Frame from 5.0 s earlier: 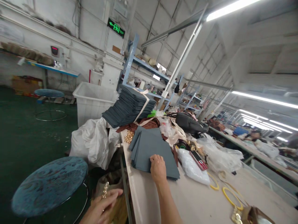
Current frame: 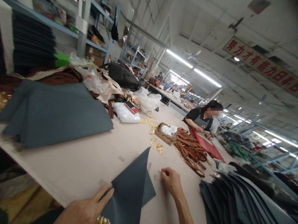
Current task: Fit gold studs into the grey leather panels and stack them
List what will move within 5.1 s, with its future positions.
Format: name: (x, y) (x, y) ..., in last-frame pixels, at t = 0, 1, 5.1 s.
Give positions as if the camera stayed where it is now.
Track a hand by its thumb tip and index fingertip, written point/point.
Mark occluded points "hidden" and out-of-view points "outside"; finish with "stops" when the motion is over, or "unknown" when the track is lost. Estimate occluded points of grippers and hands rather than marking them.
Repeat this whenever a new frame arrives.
handful of gold studs: (103, 220) outside outside
left hand: (85, 219)/(113, 191) (93, 222)/(112, 199) (21, 203)/(35, 209)
right hand: (165, 171)/(161, 172) (114, 189)/(110, 195) (73, 127)/(70, 131)

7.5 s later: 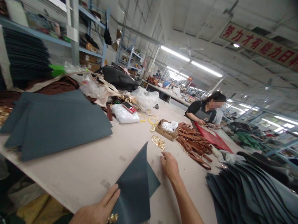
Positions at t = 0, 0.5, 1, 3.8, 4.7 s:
handful of gold studs: hidden hidden (119, 214) (117, 217) (88, 197)
right hand: (162, 158)/(159, 154) (163, 151)/(164, 151) (156, 154)/(154, 155) (163, 210)/(162, 194) (86, 202)/(80, 196)

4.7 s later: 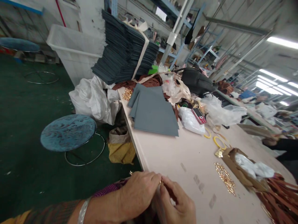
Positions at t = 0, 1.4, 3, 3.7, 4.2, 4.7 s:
grey leather panel: (155, 112) (153, 135) hidden hidden hidden (195, 214)
handful of gold studs: (161, 182) (118, 147) hidden hidden hidden (172, 223)
left hand: (154, 187)/(159, 188) (130, 146)/(130, 144) unknown
right hand: (164, 188)/(160, 179) (156, 154)/(150, 158) unknown

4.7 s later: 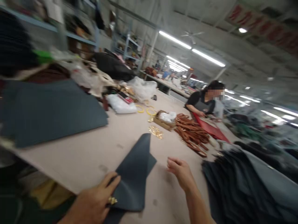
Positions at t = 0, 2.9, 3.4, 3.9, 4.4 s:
grey leather panel: (135, 174) (273, 186) hidden hidden hidden
grey leather panel: (58, 111) (58, 111) (58, 111) (58, 111) (57, 117)
handful of gold studs: (112, 201) hidden (102, 196) (44, 194) outside

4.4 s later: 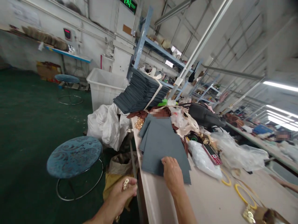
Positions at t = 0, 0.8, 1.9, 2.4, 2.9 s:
grey leather panel: (164, 148) outside hidden hidden outside
handful of gold studs: (126, 184) (137, 204) hidden hidden outside
left hand: (137, 184)/(136, 183) (150, 217)/(150, 218) unknown
right hand: (165, 162)/(161, 164) (160, 213)/(159, 218) unknown

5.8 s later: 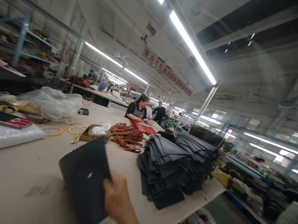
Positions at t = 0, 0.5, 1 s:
grey leather panel: (87, 177) (140, 159) (166, 149)

